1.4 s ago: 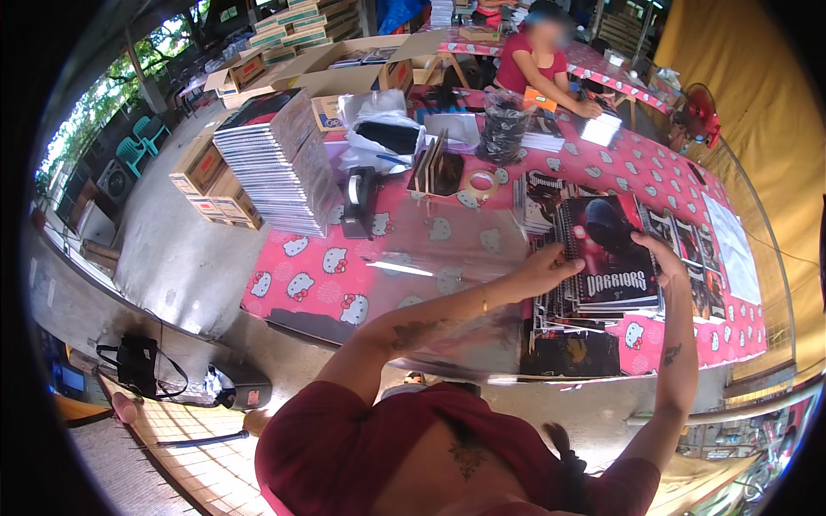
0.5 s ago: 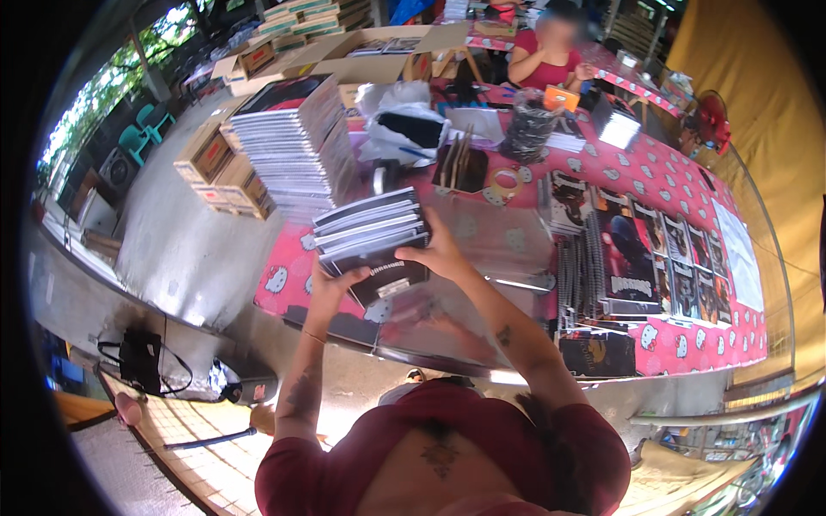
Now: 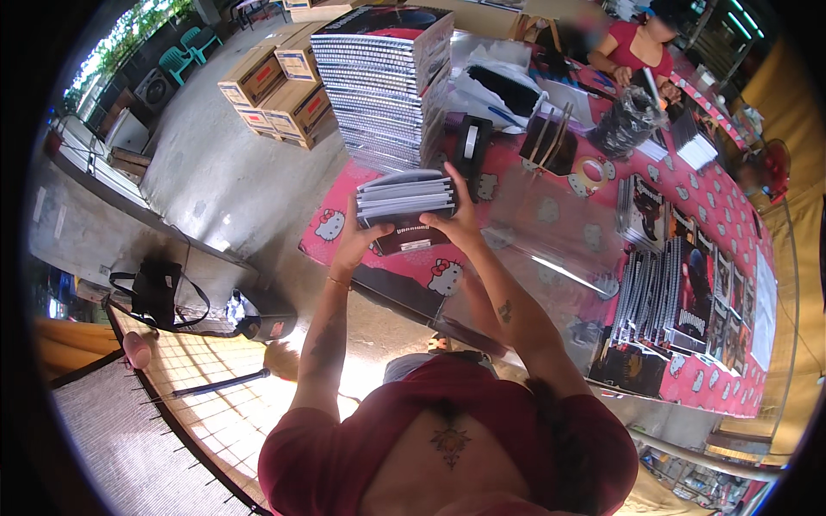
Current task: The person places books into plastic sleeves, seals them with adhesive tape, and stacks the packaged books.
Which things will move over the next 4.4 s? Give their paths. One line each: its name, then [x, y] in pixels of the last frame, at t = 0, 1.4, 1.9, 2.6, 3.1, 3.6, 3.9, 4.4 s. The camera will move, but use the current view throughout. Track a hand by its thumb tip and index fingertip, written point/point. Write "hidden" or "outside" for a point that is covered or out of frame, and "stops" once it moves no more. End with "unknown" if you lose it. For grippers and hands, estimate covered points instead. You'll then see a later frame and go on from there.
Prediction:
stack of Warriors spiral notebooks: [407, 212] [417, 218] [426, 218] [553, 267] stops
clear plastic wrapping sheet: [536, 264] [536, 264] [536, 264] [536, 264] [541, 284] [547, 276] [551, 269] [560, 260]
left hand: [389, 227]/[367, 190] [430, 212]/[394, 143] [415, 232]/[406, 192] [544, 254]/[513, 251] [479, 326]/[475, 312] [485, 310]/[483, 303] [488, 255]/[491, 246] [542, 204]/[543, 202]
right hand: [419, 221]/[446, 165] [420, 231]/[435, 191] [423, 227]/[435, 187] [585, 276]/[574, 283] [547, 359]/[553, 350] [559, 337]/[564, 329] [591, 305]/[598, 297] [517, 300]/[537, 276]

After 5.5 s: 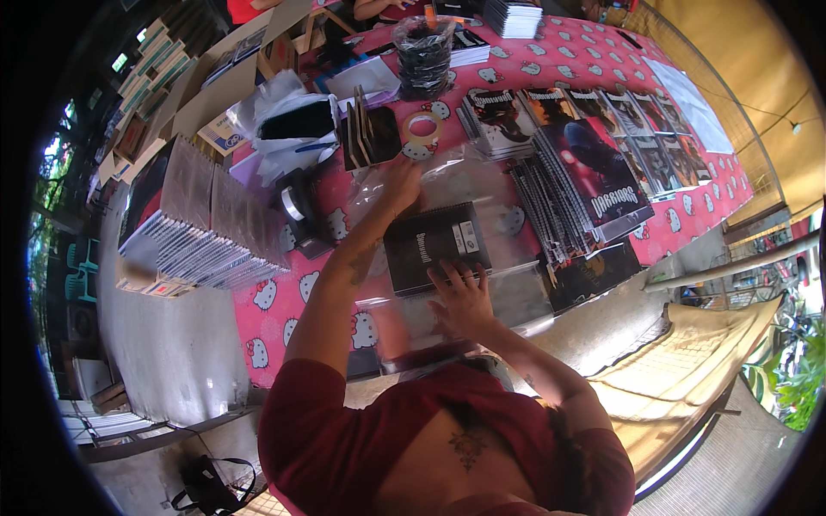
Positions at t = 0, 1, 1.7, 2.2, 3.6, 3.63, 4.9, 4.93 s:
stack of Warriors spiral notebooks: [436, 248] [436, 248] [436, 248] [436, 248] [433, 243] [432, 244] [430, 229] [427, 232]
clear plastic wrapping sheet: [441, 232] [440, 246] [435, 252] [437, 245] [437, 247] [436, 247] [429, 228] [426, 232]
left hand: [414, 177]/[417, 172] [431, 210]/[435, 199] [440, 256]/[442, 245] [417, 276]/[408, 255] [450, 255]/[432, 261] [449, 256]/[429, 263] [408, 246]/[388, 216] [401, 245]/[382, 214]
right hand: [432, 304]/[433, 272] [428, 304]/[428, 269] [442, 292]/[437, 262] [466, 278]/[458, 253] [463, 281]/[461, 261] [461, 282]/[459, 260] [452, 236]/[461, 166] [455, 236]/[463, 167]

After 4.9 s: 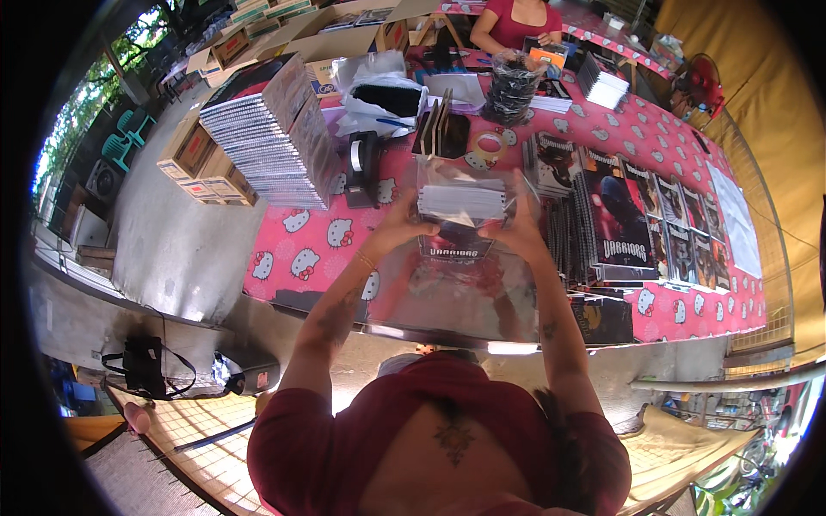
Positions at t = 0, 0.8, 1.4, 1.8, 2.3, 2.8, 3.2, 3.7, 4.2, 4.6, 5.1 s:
left hand: [434, 222]/[429, 191] [353, 187]/[349, 185] [416, 168]/[424, 157] [457, 178]/[462, 175] [446, 174]/[452, 168] [456, 179]/[461, 173] [471, 195]/[477, 190] [472, 197]/[485, 171] [444, 193]/[453, 171] [443, 197]/[446, 186] [449, 205]/[444, 185]
right hand: [481, 229]/[510, 177] [433, 202]/[439, 166] [440, 209]/[439, 175] [488, 242]/[495, 192] [487, 229]/[498, 187] [503, 161]/[504, 124] [471, 254]/[464, 215] [466, 244]/[461, 213] [468, 165]/[465, 153] [476, 210]/[473, 178] [473, 216]/[478, 202]

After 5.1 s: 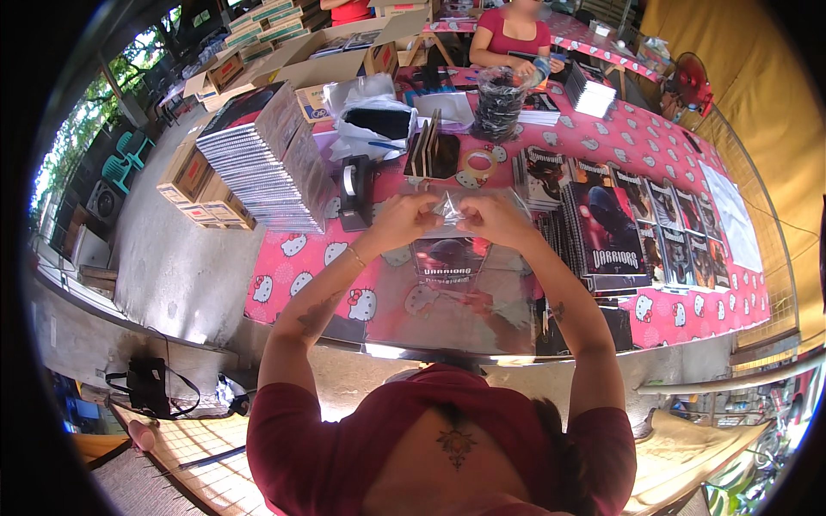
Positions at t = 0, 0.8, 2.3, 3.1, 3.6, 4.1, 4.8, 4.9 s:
stack of Warriors spiral notebooks: [449, 243] [451, 240] [448, 239] [472, 229] [461, 262] [448, 264] stops
clear plastic wrapping sheet: [449, 235] [452, 235] [450, 233] [472, 229] [460, 250] [446, 253] [447, 249] [456, 245]
left hand: [438, 225]/[433, 206] [441, 181]/[445, 176] [457, 207]/[458, 200] [441, 248]/[425, 214] [422, 223]/[425, 212] [354, 213]/[353, 206] [409, 221]/[416, 214] [412, 217]/[418, 214]
right hand: [462, 235]/[466, 220] [463, 214]/[463, 204] [466, 218]/[476, 188] [484, 266]/[463, 249] [500, 225]/[491, 217] [426, 249]/[432, 227] [431, 222]/[441, 202] [457, 197]/[461, 177]

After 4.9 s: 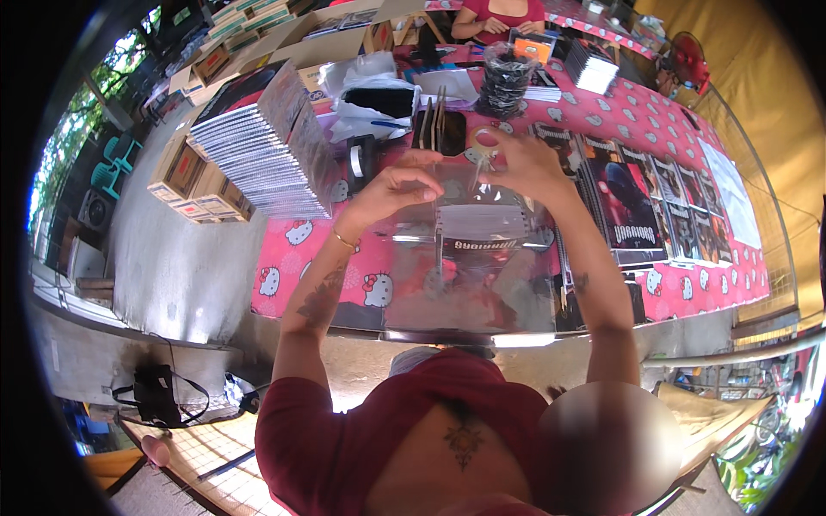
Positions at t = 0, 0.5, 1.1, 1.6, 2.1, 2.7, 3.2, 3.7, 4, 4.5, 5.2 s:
stack of Warriors spiral notebooks: [480, 240] [485, 241] [486, 245] [479, 243] [477, 249] [475, 236] [482, 236] [478, 239] [466, 239] [446, 185] [232, 89]
clear plastic wrapping sheet: [480, 224] [482, 225] [481, 234] [473, 231] [473, 242] [473, 232] [481, 234] [476, 237] [465, 238] [445, 185] [235, 89]
left hand: [434, 198]/[439, 194] [460, 207]/[465, 201] [481, 245]/[494, 210] [459, 209]/[468, 189] [460, 239]/[465, 219] [472, 189]/[469, 192] [358, 189]/[359, 190] [470, 197]/[463, 186] [456, 208]/[467, 208] [404, 226]/[382, 185] [203, 90]/[182, 137]
right hand: [478, 175]/[480, 155] [502, 263]/[502, 224] [501, 196]/[501, 177] [496, 215]/[485, 179] [492, 239]/[493, 227] [494, 212]/[493, 198] [501, 212]/[499, 202] [495, 214]/[494, 201] [488, 212]/[491, 186] [528, 232]/[541, 166] [639, 201]/[633, 213]

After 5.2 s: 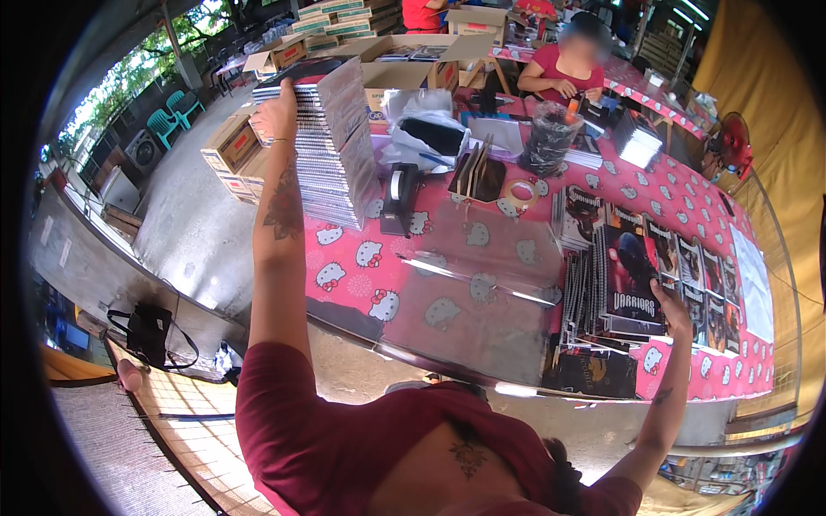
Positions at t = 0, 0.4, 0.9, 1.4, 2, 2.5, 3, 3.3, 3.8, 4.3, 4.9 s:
stack of Warriors spiral notebooks: [635, 279] [631, 284] [627, 278] [583, 266] [349, 260] [344, 253] [359, 260] [349, 257] [359, 259] [455, 282] [488, 281]
left hand: [285, 77]/[256, 111] [577, 260]/[573, 261] [599, 276]/[597, 279] [554, 285]/[577, 248] [336, 276]/[327, 246] [323, 261]/[315, 227] [354, 264]/[341, 217] [329, 272]/[325, 242] [351, 269]/[340, 227] [433, 265]/[429, 267] [469, 265]/[445, 273]
right hand: [654, 278]/[648, 290] [649, 271]/[650, 276] [648, 275]/[644, 273] [655, 229]/[617, 214] [358, 271]/[377, 228] [345, 267]/[369, 224] [349, 268]/[369, 222] [351, 267]/[366, 229] [355, 271]/[370, 232] [488, 289]/[485, 294] [525, 287]/[526, 294]

